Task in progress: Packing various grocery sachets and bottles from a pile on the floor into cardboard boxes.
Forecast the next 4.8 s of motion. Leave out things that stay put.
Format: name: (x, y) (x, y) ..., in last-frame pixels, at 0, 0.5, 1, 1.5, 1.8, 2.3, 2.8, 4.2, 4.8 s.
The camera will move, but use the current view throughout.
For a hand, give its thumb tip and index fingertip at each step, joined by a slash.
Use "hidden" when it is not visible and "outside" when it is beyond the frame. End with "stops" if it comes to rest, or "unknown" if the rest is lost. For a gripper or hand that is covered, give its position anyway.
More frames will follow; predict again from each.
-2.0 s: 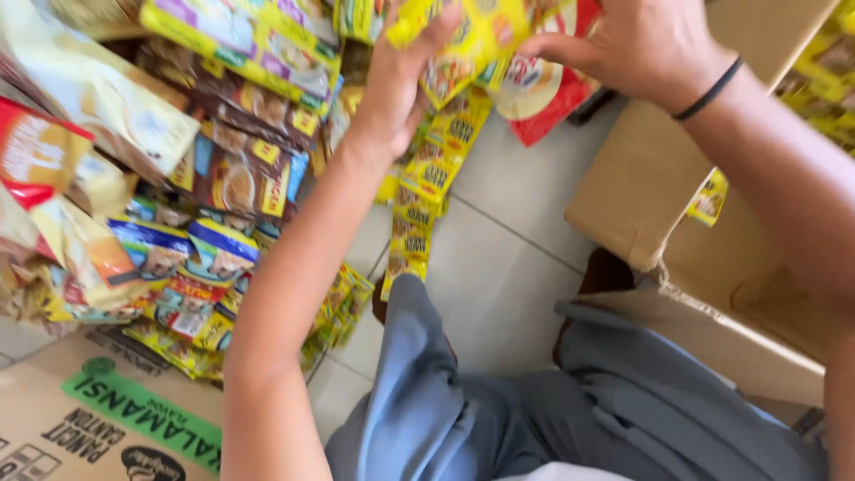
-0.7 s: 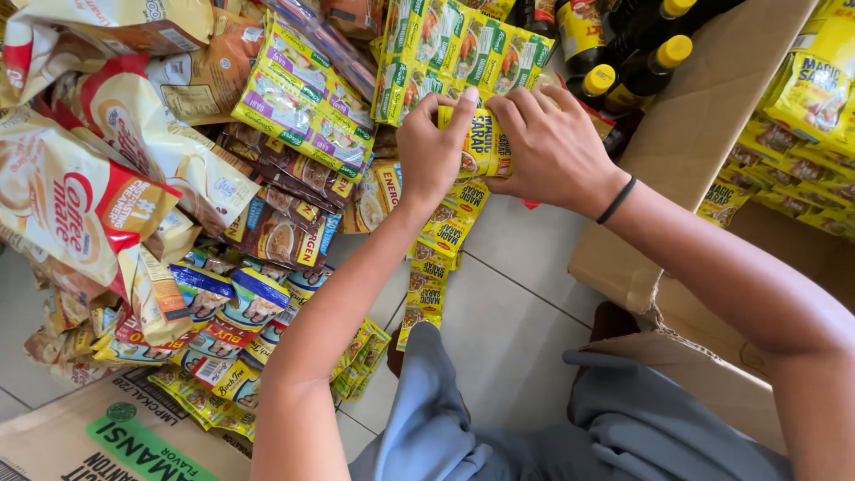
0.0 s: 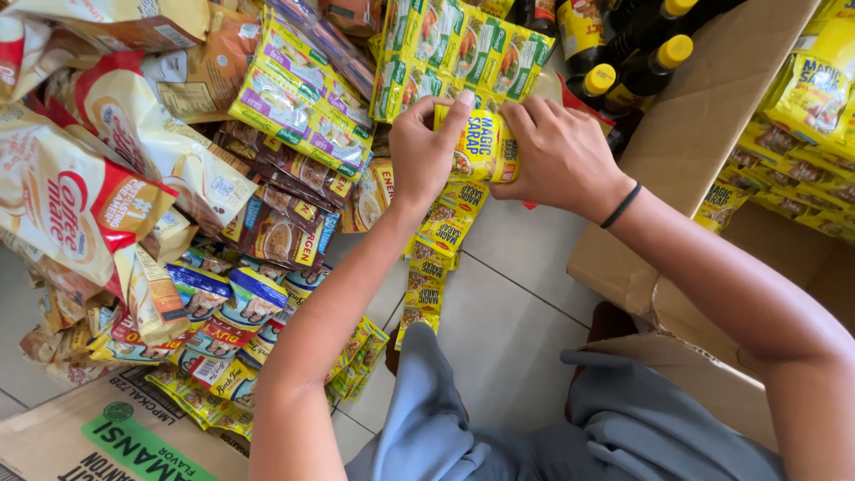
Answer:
yellow Magic Sarap sachet bundle: (484, 143) (509, 137) (491, 188) (491, 224) (506, 233) (514, 250) (549, 214) (637, 144) (746, 173)
left hand: (467, 99)/(462, 118) (478, 140)/(459, 60) (495, 138)/(513, 116) (503, 152)/(519, 157) (530, 185)/(548, 160) (538, 237)/(550, 188) (540, 205)/(554, 180) (549, 169)/(547, 129) (692, 113)/(680, 122)
right hand: (496, 188)/(506, 113) (501, 190)/(493, 115) (516, 145)/(501, 102) (520, 178)/(500, 157) (536, 190)/(529, 168) (535, 176)/(531, 156) (550, 156)/(537, 153) (716, 88)/(670, 81) (711, 226)/(787, 101)

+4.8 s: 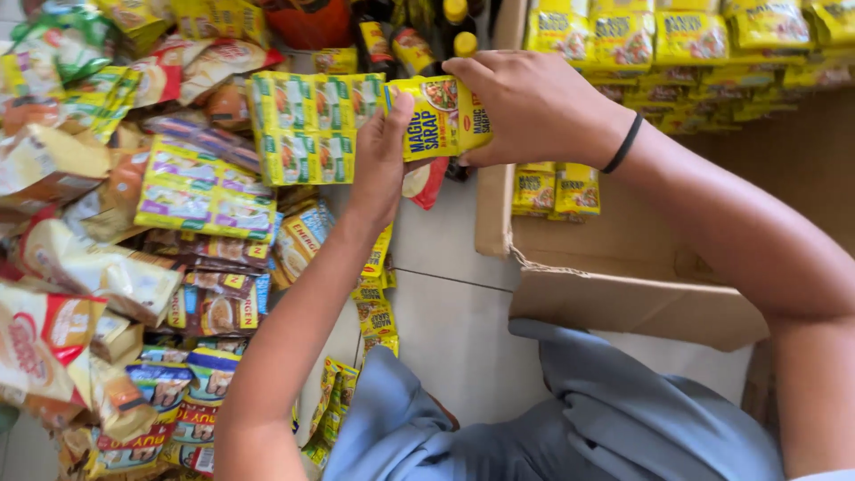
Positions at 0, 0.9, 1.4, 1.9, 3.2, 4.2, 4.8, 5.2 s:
yellow Magic Sarap sachet bundle: (448, 116) (662, 132) (644, 130) (631, 152) (505, 283) stops
yellow Magic Sarap sachet bundle: (220, 17) (220, 17) (220, 17) (220, 17) (220, 17) (238, 13) (199, 13) (262, 90)
left hand: (400, 96)/(425, 104) (580, 197)/(588, 129) (571, 208)/(576, 138) (573, 205)/(599, 158) (435, 127)/(424, 108) (184, 125)/(162, 111) (174, 127)/(163, 118) (186, 121)/(207, 115)
right hand: (470, 163)/(451, 61) (623, 161)/(616, 166) (607, 156)/(615, 151) (613, 210)/(612, 210) (588, 93)/(600, 77) (242, 26)/(253, 35) (198, 7)/(207, 2) (208, 33)/(209, 17)

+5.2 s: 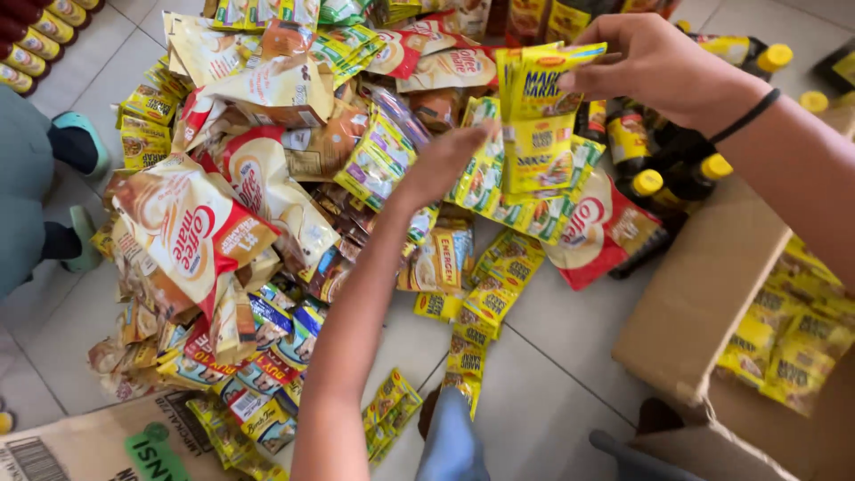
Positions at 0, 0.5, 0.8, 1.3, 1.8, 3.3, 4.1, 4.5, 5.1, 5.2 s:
yellow Magic Sarap sachet bundle: (538, 123) (684, 280) (731, 303) (604, 263) (633, 275) (650, 268) (682, 308) (615, 234) (606, 227) (604, 224)
left hand: (475, 124)/(478, 120) (647, 240)/(645, 200) (673, 291)/(679, 244) (576, 212)/(575, 185) (616, 217)/(604, 179) (564, 181)/(637, 172) (652, 271)/(663, 253) (598, 225)/(600, 188) (588, 214)/(588, 169) (581, 211)/(590, 170)
right hand: (572, 73)/(572, 57) (696, 209)/(709, 138) (681, 218)/(681, 195) (618, 262)/(622, 199) (590, 294)/(598, 230) (627, 206)/(672, 155) (631, 215)/(662, 198) (575, 296)/(634, 228) (592, 295)/(613, 251) (594, 296)/(612, 254)

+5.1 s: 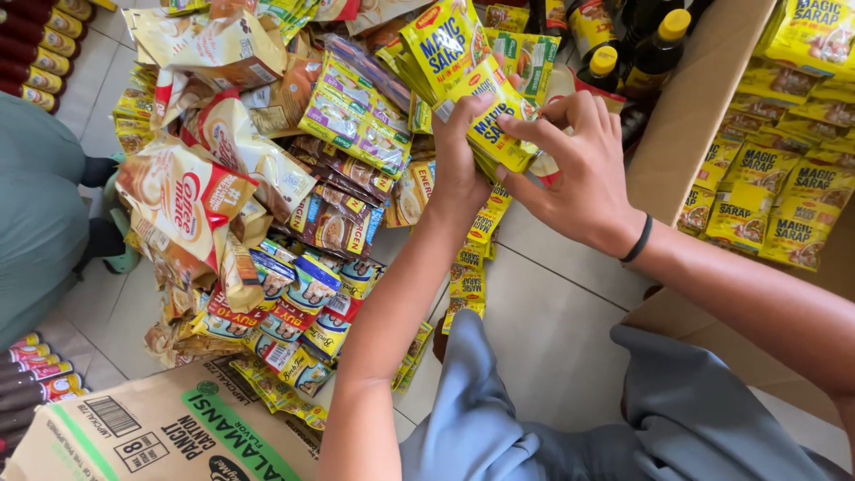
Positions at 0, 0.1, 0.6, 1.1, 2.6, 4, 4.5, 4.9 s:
yellow Magic Sarap sachet bundle: (470, 87) (469, 85) (473, 90) (478, 101) (549, 106) (535, 115) (528, 112) (537, 119)
left hand: (484, 96)/(484, 56) (479, 95)/(487, 57) (478, 87)/(487, 53) (481, 104)/(494, 47) (515, 127)/(454, 71) (520, 135)/(455, 107) (515, 132)/(445, 103) (519, 129)/(454, 101)
right hand: (503, 174)/(505, 122) (506, 175)/(506, 126) (510, 182)/(511, 137) (519, 199)/(529, 137) (601, 149)/(623, 70) (583, 167)/(610, 82) (627, 88)/(630, 67) (630, 107)/(644, 96)

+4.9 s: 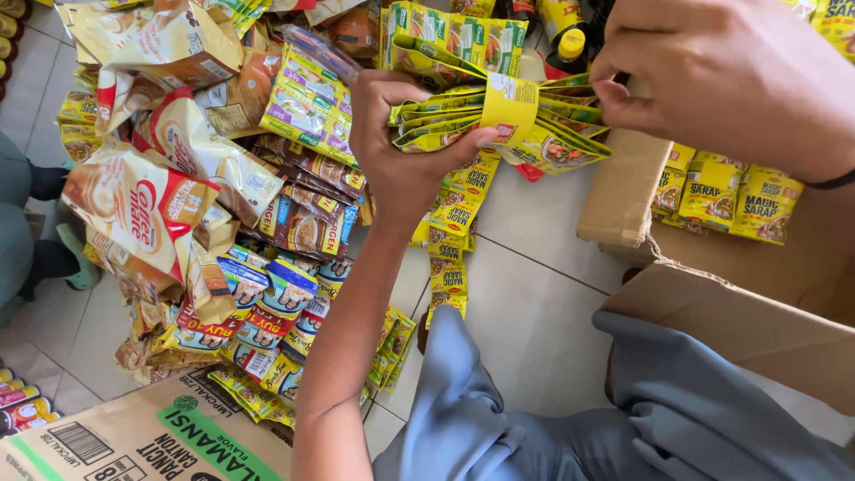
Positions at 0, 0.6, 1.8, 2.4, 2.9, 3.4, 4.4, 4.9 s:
yellow Magic Sarap sachet bundle: (508, 111) (490, 84) (648, 69) outside (813, 219) (832, 209) (821, 217) (813, 210)
left hand: (490, 122)/(418, 97) (453, 63)/(426, 64) outside/(622, 34) (813, 122)/(793, 127) (751, 240)/(800, 177) (744, 241)/(790, 168) (736, 242)/(779, 169) (727, 243)/(772, 169)
right hand: (603, 93)/(617, 81) (524, 63)/(510, 56) (653, 135)/(704, 30) outside (833, 187)/(818, 188) (843, 227)/(854, 174) (818, 256)/(838, 181) (806, 253)/(832, 173)

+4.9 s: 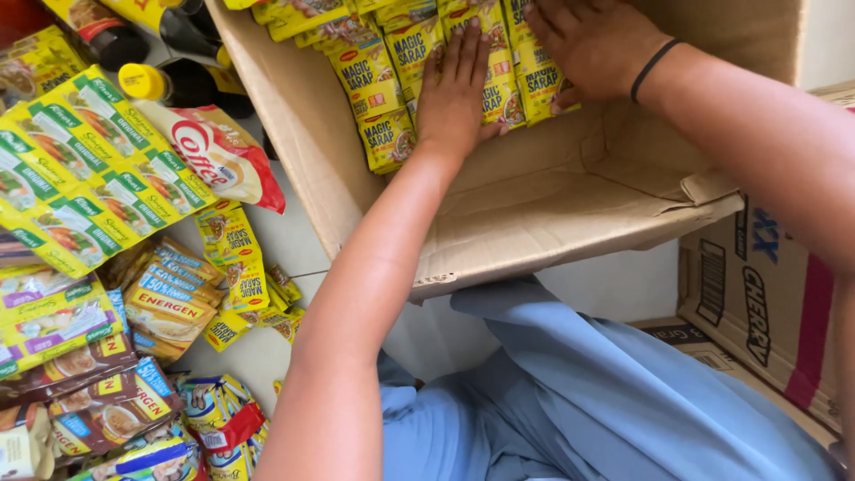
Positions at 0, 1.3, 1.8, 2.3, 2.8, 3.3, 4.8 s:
yellow Magic Sarap sachet bundle: (538, 64) hidden hidden hidden hidden hidden (224, 358)
yellow Magic Sarap sachet bundle: (37, 63) hidden (69, 80) (53, 77) outside outside (55, 330)
left hand: (498, 134)/(481, 36) (35, 275)/(38, 268) (47, 279)/(54, 265) (54, 289)/(62, 274) (21, 319)/(7, 284) outside outside

